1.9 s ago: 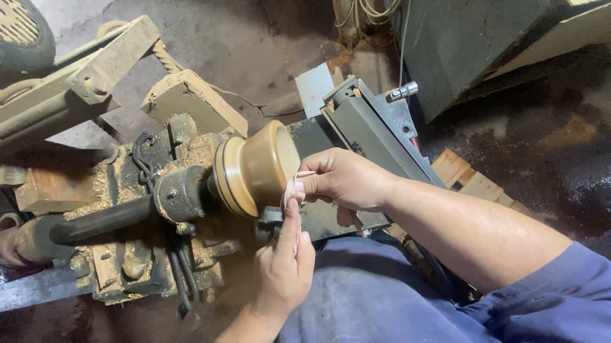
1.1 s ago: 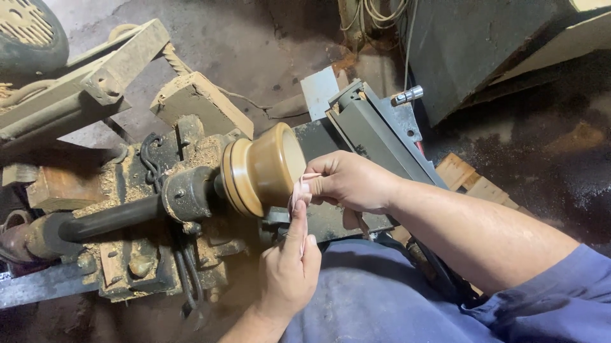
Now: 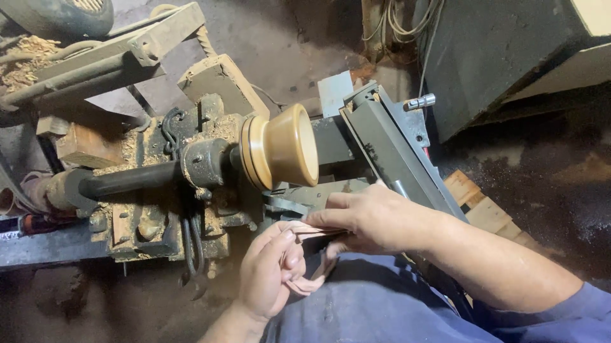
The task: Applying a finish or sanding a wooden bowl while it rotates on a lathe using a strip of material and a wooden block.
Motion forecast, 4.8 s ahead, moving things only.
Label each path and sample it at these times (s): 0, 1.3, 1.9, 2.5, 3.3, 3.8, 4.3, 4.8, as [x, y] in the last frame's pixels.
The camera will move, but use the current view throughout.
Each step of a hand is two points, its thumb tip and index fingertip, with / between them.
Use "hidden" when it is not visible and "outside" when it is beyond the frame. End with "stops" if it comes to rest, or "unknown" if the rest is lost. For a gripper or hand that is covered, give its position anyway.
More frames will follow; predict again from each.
pale pink cloth strip: [304, 232] [305, 198] [305, 198] [305, 197] [305, 196] [304, 189] [298, 177] [281, 170]
left hand: [293, 233]/[303, 235] [300, 218]/[308, 216] [298, 219]/[308, 214] [298, 218]/[307, 218] [298, 219]/[308, 213] [303, 222]/[290, 191] [298, 225]/[289, 186] [295, 221]/[274, 176]
right hand: [327, 251]/[310, 219] [311, 179]/[317, 172] [312, 180]/[316, 175] [313, 180]/[316, 173] [312, 179]/[315, 175] [310, 181]/[329, 167] [299, 172]/[308, 179] [278, 166]/[290, 176]

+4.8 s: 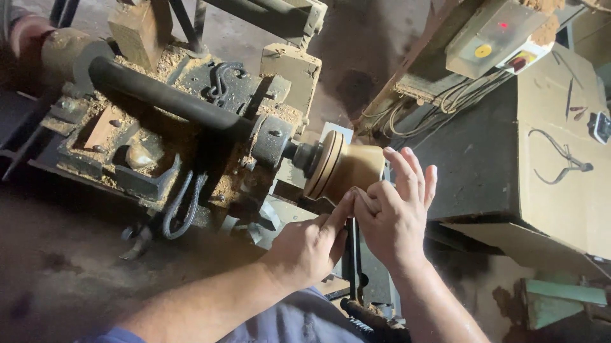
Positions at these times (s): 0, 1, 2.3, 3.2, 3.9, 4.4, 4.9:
pale pink cloth strip: [358, 193] hidden hidden [342, 161] [336, 162] [341, 161] [336, 162]
left hand: [329, 239]/[351, 195] [335, 232]/[339, 185] [344, 233]/[355, 190] [317, 223]/[339, 184] [308, 227]/[332, 189] [316, 222]/[337, 190] [305, 223]/[328, 184]
right hand: [363, 190]/[372, 204] [349, 176]/[362, 190] [364, 182]/[376, 192] [337, 162]/[352, 145] [334, 167]/[349, 146] [338, 164]/[359, 146] [333, 164]/[353, 151]

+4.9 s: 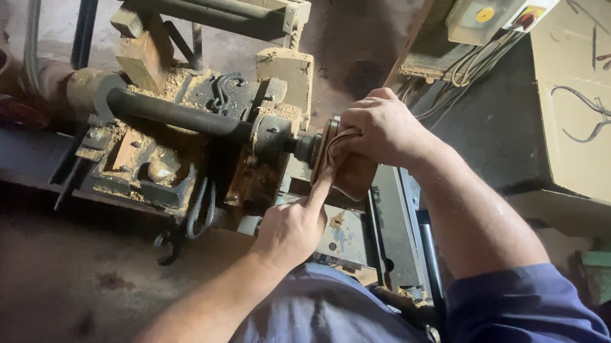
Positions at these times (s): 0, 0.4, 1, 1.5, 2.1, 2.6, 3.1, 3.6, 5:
pale pink cloth strip: [334, 148] [324, 143] [324, 143] [339, 143] [345, 136] [346, 137] [361, 146] [374, 164] [343, 186]
left hand: [313, 209]/[329, 170] [304, 205]/[313, 166] [307, 203]/[314, 164] [316, 213]/[332, 174] [339, 199]/[344, 160] [341, 205]/[343, 161] [351, 206]/[356, 164] [353, 209]/[366, 172] [355, 215]/[340, 179]
right hand: [331, 150]/[350, 135] [320, 150]/[344, 138] [321, 150]/[345, 135] [339, 150]/[352, 135] [345, 141]/[369, 131] [343, 144]/[379, 132] [364, 152]/[392, 150] [382, 163]/[395, 173] [349, 218]/[351, 216]

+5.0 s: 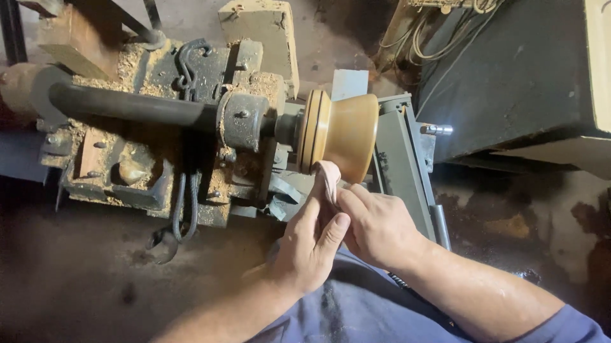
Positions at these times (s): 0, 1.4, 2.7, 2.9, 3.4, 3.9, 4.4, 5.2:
pale pink cloth strip: [328, 177] [331, 181] [353, 188] [358, 188] [372, 187] [363, 191] [357, 198] [334, 193]
left hand: [341, 217]/[323, 170] [333, 187]/[343, 175] [356, 196]/[363, 186] [362, 197]/[370, 188] [363, 191]/[372, 182] [356, 213]/[350, 190] [344, 220]/[353, 214] [323, 218]/[326, 209]
right hand: [339, 211]/[342, 208] [334, 216]/[339, 214] [353, 223]/[361, 224] [357, 221]/[367, 225] [374, 201]/[358, 203] [370, 194]/[360, 190] [354, 208]/[355, 211] [352, 208]/[369, 210]

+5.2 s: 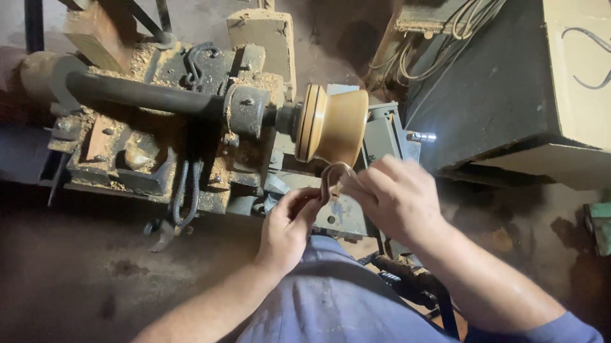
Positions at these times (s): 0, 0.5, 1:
pale pink cloth strip: [329, 175] [315, 138] [311, 138]
left hand: [319, 200]/[322, 194] [315, 206]/[315, 168] [289, 197]/[300, 165]
right hand: [346, 185]/[361, 187] [324, 126]/[335, 109] [314, 128]/[339, 108]

